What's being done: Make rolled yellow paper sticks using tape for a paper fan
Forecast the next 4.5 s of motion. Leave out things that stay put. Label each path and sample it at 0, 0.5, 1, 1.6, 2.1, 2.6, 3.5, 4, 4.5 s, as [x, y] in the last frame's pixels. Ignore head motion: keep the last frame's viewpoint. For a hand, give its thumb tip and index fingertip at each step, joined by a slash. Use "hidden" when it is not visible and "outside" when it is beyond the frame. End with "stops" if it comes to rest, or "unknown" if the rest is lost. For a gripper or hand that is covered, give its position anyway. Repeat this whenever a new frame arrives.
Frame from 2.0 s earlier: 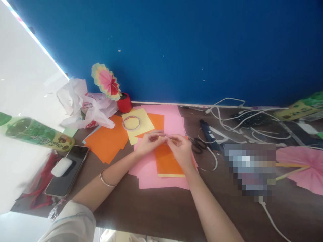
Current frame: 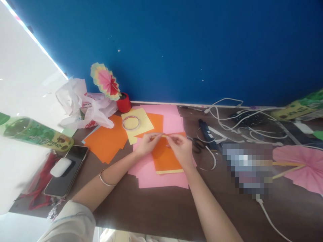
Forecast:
narrow yellow paper strip: [164, 136] [165, 136] [166, 137] [165, 136] [166, 136] [165, 136] [154, 145] [152, 152] [152, 152]
left hand: [161, 135]/[166, 135] [162, 136]/[168, 135] [163, 137]/[167, 135] [161, 136]/[164, 132] [162, 137]/[165, 133] [161, 136]/[164, 133] [158, 170]/[162, 158] [146, 164]/[156, 152] [148, 167]/[156, 152]
right hand: [167, 137]/[168, 138] [168, 136]/[168, 137] [165, 137]/[166, 139] [169, 136]/[171, 136] [170, 135]/[172, 136] [171, 136]/[172, 138] [157, 140]/[157, 143] [156, 145]/[157, 147] [155, 144]/[156, 147]

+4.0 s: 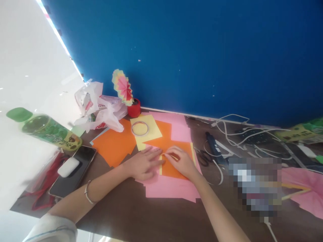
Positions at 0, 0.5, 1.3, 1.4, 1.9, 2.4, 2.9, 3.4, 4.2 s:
left hand: [155, 173]/[164, 162] [157, 176]/[165, 161] [158, 179]/[165, 162] stops
right hand: [166, 154]/[166, 156] [165, 154]/[166, 156] [161, 147]/[163, 151] [161, 147]/[163, 150] [161, 147]/[163, 150] [161, 145]/[162, 149] [160, 145]/[160, 149] [159, 145]/[160, 149] [161, 146]/[162, 146]

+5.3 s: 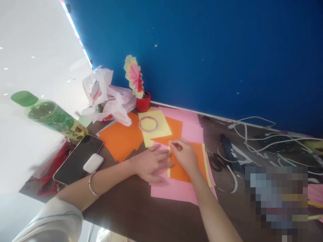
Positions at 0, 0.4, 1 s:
narrow yellow paper strip: [169, 159] [169, 157] [167, 151]
left hand: [166, 184]/[174, 165] [166, 183]/[174, 165] [166, 172]/[168, 163]
right hand: [171, 143]/[171, 146] [170, 141]/[173, 142] [175, 137]/[177, 140]

